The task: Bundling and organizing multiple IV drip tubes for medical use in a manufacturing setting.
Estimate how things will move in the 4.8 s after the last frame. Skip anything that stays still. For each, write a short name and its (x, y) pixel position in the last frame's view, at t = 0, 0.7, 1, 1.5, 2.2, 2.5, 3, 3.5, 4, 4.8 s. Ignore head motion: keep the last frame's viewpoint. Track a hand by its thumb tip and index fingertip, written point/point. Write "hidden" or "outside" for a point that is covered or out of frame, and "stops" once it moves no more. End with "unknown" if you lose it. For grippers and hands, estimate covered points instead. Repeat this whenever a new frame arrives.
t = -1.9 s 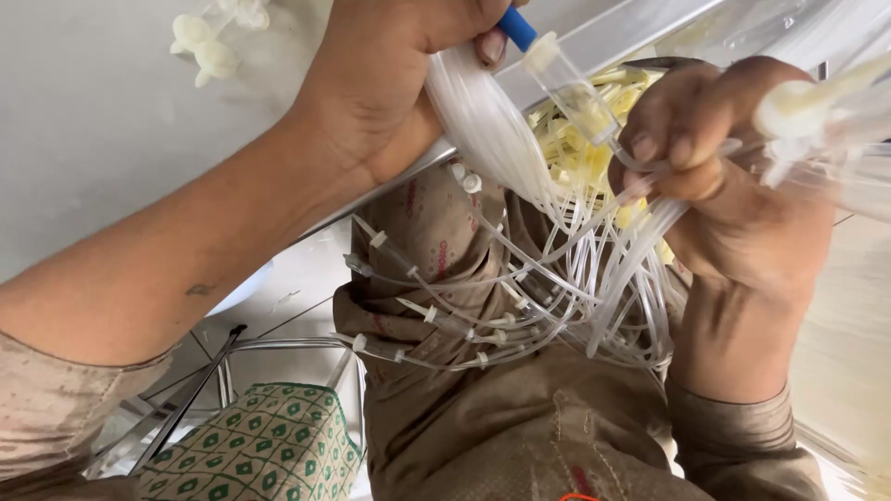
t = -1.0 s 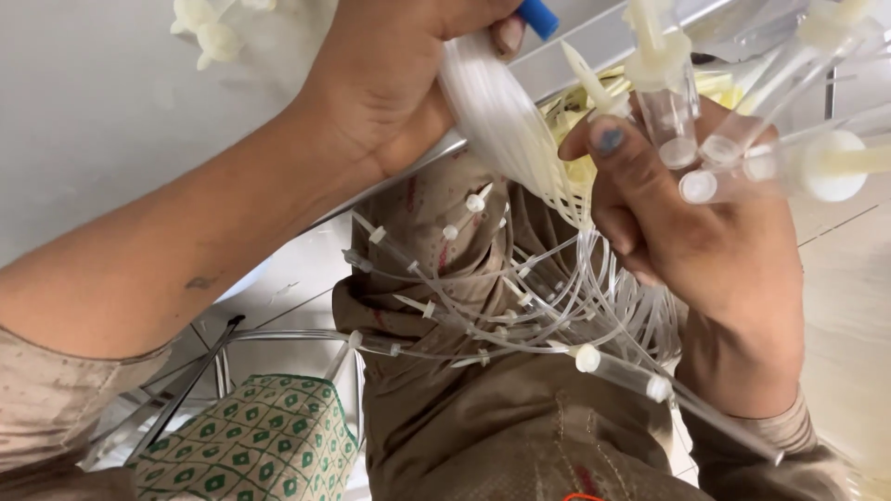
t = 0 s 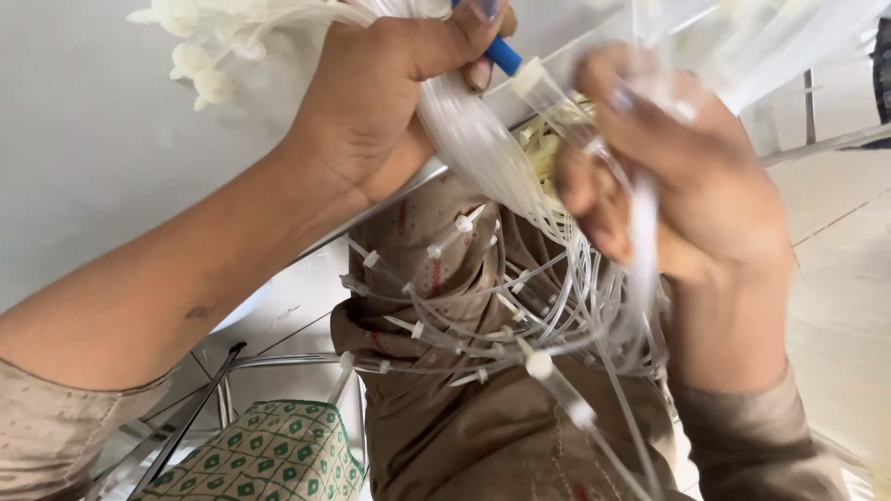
large bundle of IV drip tubes: (448, 104) (436, 97) (433, 92) (431, 94) (433, 92) (434, 92) (432, 95) (440, 104) (452, 113) (447, 141)
blue air hose: (503, 54) (494, 53) (492, 52) (492, 57) (490, 54) (494, 49) (490, 58) (496, 66) (503, 73) (489, 81)
small bunch of IV drip tubes: (668, 90) (776, 161) (775, 162) (766, 133) (672, 108) (651, 47) (807, 172) (825, 173) (783, 163) (626, 152)
left hand: (492, 19)/(486, 31) (484, 14)/(455, 4) (482, 8)/outside (484, 20)/outside (482, 5)/outside (479, 4)/outside (479, 12)/(460, 1) (490, 20)/(461, 8) (495, 30)/(470, 30) (470, 62)/(451, 70)
right hand: (597, 85)/(580, 106) (642, 197)/(660, 182) (662, 189)/(666, 175) (655, 171)/(632, 162) (556, 126)/(525, 132) (574, 55)/(539, 46) (690, 250)/(653, 188) (647, 209)/(667, 199) (637, 178)/(653, 162) (546, 156)/(530, 162)

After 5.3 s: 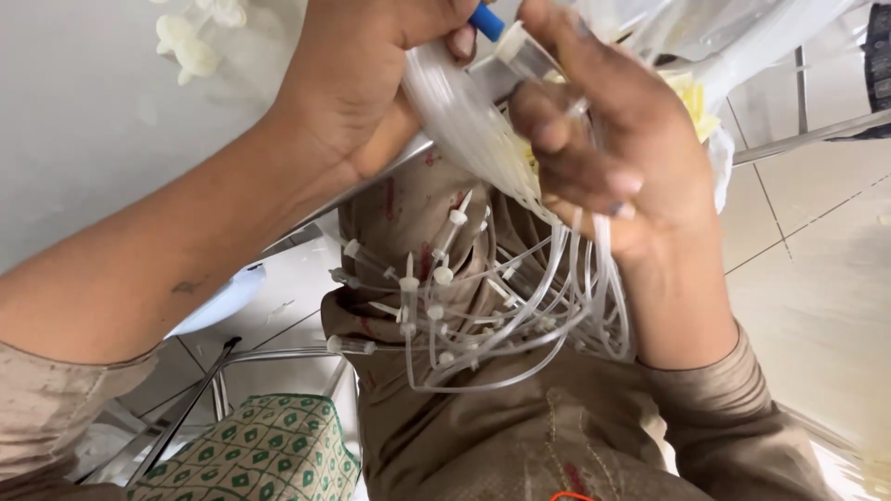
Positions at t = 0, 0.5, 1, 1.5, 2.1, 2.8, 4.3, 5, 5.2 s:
large bundle of IV drip tubes: (443, 90) (430, 89) (424, 58) (426, 63) (417, 68) (422, 103) (425, 77) (415, 113) (405, 121)
blue air hose: (486, 21) (479, 21) (486, 15) (485, 18) (474, 19) (465, 38) (483, 31) (470, 64) (459, 67)
small bunch of IV drip tubes: (592, 70) (748, 140) (807, 127) (798, 104) (619, 132) (543, 95) (805, 117) (684, 132) (630, 197)
left hand: outside/(453, 5) outside outside outside outside (462, 11)/(436, 24) outside (463, 13)/(455, 6) (444, 20)/(444, 14)
right hand: (582, 23)/(535, 20) (685, 206)/(662, 152) (639, 164)/(671, 157) (659, 139)/(653, 132) (584, 150)/(547, 175) (506, 89)/(565, 60) (647, 155)/(660, 137) (609, 211)/(615, 216) (568, 267)/(555, 232)

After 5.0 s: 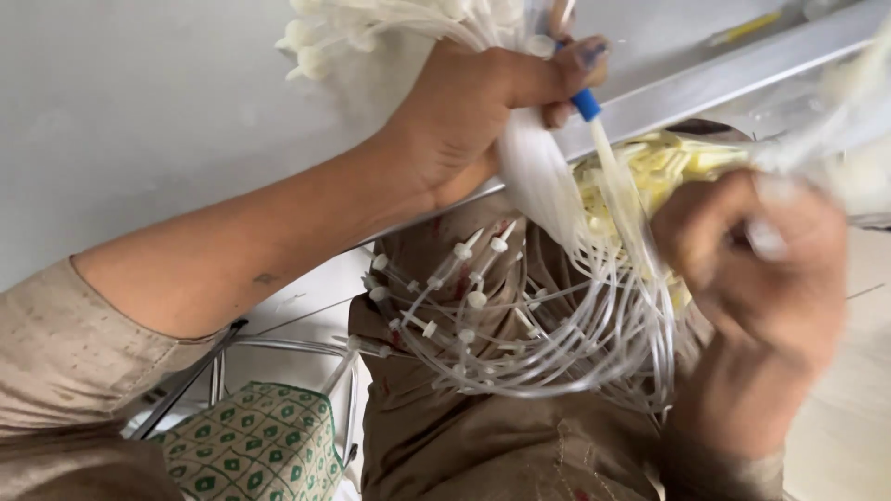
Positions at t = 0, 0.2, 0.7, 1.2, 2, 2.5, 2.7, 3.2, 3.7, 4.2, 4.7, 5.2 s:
large bundle of IV drip tubes: (523, 136) (513, 141) (528, 122) (531, 135) (536, 132) (537, 119) (539, 115) (537, 109) (525, 106) (523, 112) (529, 114) (539, 106)
blue air hose: (585, 103) (577, 104) (571, 91) (575, 83) (595, 95) (595, 86) (596, 83) (593, 82) (579, 78) (579, 73) (584, 80) (592, 84)
small bunch of IV drip tubes: (780, 195) (710, 247) (653, 193) (694, 155) (798, 251) (845, 230) (843, 230) (848, 218) (649, 173) (612, 109) (638, 136) (646, 139)
left hand: (593, 59)/(582, 52) (577, 62)/(571, 58) (583, 52)/(567, 47) (582, 54)/(564, 64) (603, 48)/(584, 48) (602, 39)/(592, 40) (606, 32)/(592, 37) (610, 35)/(591, 33) (590, 31)/(571, 24) (583, 28)/(575, 49) (587, 38)/(577, 49) (609, 36)/(583, 21)
right hand: (691, 255)/(697, 260) (635, 302)/(629, 266) (627, 197)/(608, 223) (668, 144)/(605, 165) (718, 286)/(703, 251) (710, 251)/(727, 233) (705, 250)/(727, 225) (715, 226)/(726, 207) (644, 184)/(628, 185) (618, 64)/(624, 98) (759, 262)/(729, 195) (715, 227)/(723, 236)

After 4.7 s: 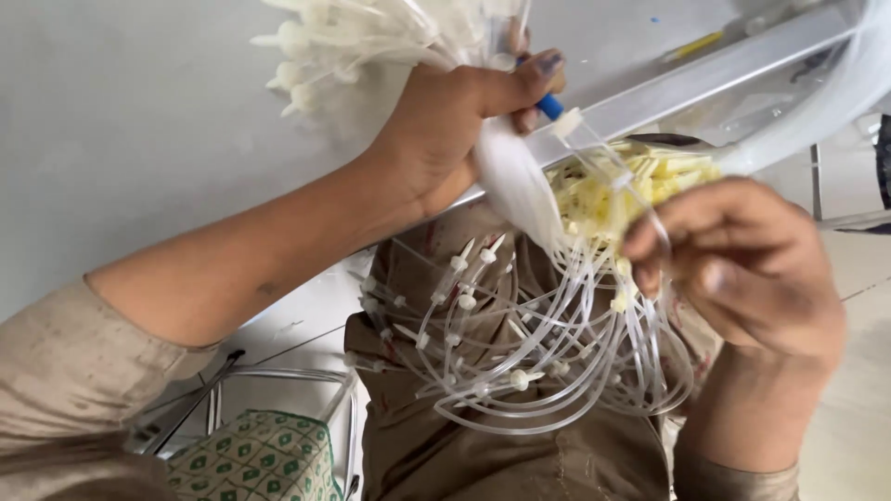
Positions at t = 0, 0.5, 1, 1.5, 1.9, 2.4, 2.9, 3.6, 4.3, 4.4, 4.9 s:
large bundle of IV drip tubes: (501, 139) (509, 133) (512, 136) (507, 140) (478, 133) (512, 202) (494, 202) (510, 202) (479, 213) (486, 220) (376, 228)
blue air hose: (550, 106) (563, 108) (567, 108) (561, 112) outside (470, 16) stops
small bunch of IV drip tubes: (599, 156) (608, 158) (613, 159) (628, 208) hidden hidden hidden hidden hidden hidden hidden
small bunch of IV drip tubes: hidden hidden hidden hidden hidden (731, 253) (711, 234) (771, 195) (769, 207) (779, 199) outside
left hand: (547, 71)/(540, 80) (566, 69)/(543, 56) (570, 76)/(544, 59) (559, 73)/(540, 61) (568, 163)/(562, 173) (584, 252)/(575, 238) (535, 292)/(532, 260) (644, 292)/(644, 243) (628, 262)/(648, 249) (629, 266)/(647, 262) (547, 245)/(541, 245)
right hand: (715, 263)/(682, 206) (676, 233)/(682, 241) (683, 238)/(699, 236) (702, 215)/(705, 230) (666, 292)/(644, 230) (675, 332)/(654, 243) (620, 325)/(669, 169) (707, 249)/(761, 148) (698, 242)/(732, 156) (698, 238)/(735, 138) outside

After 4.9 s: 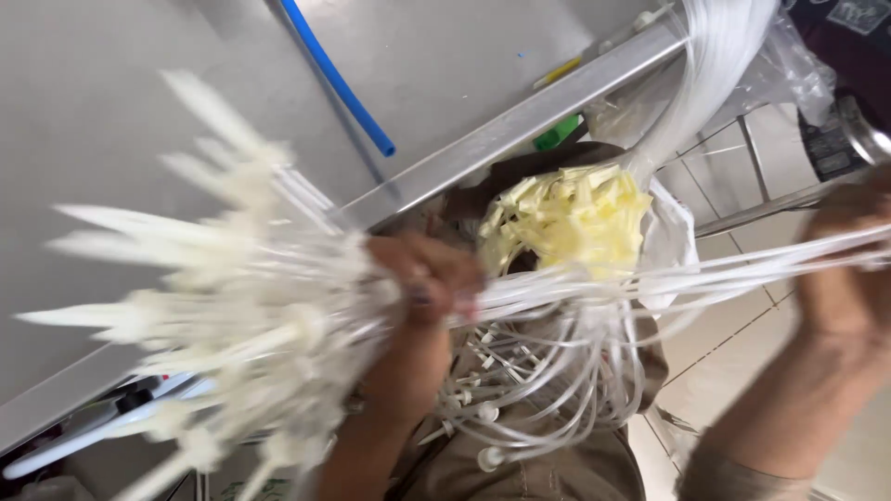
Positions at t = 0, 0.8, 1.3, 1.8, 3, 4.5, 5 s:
large bundle of IV drip tubes: (265, 299) (344, 94) (361, 94) (343, 106) (364, 101) (339, 100) (349, 102)
blue air hose: (334, 77) (398, 105) (437, 119) (434, 129) (456, 152) (442, 151) (450, 154)
small bunch of IV drip tubes: (842, 248) outside (648, 228) (573, 170) (660, 217) (642, 248) (656, 251)
left hand: (432, 287)/(434, 284) (381, 73)/(382, 75) (455, 151)/(445, 131) (463, 152)/(449, 136) (462, 143)/(448, 138) (453, 141)/(432, 131) (449, 142)/(428, 131)
right hand: (877, 263)/outside outside (609, 307)/(604, 181) (547, 236)/(528, 187) (566, 276)/(610, 172) (582, 299)/(587, 237) (576, 299)/(603, 217)

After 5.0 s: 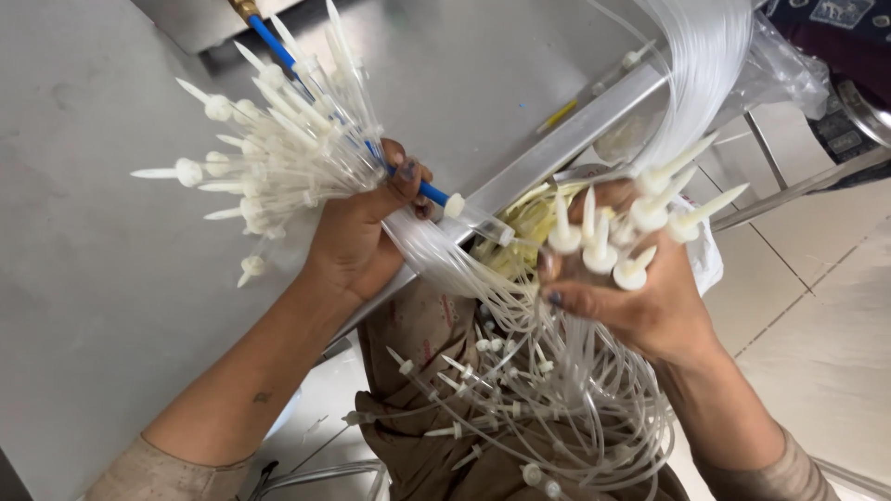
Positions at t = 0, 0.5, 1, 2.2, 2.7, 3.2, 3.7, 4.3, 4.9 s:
large bundle of IV drip tubes: (320, 156) (315, 155) (316, 151) (309, 156) (317, 150) (316, 150) (305, 153) stops
small bunch of IV drip tubes: (615, 239) (597, 204) (587, 206) (599, 235) (614, 209) (601, 206) (574, 226) (526, 236) (537, 164)
right hand: (551, 296)/(564, 216) (521, 256)/(556, 181) (528, 270)/(547, 200) (572, 293)/(551, 244) (535, 267)/(557, 202) (521, 268)/(539, 196) (530, 299)/(523, 240) (503, 283)/(496, 265) (494, 207)/(485, 196)

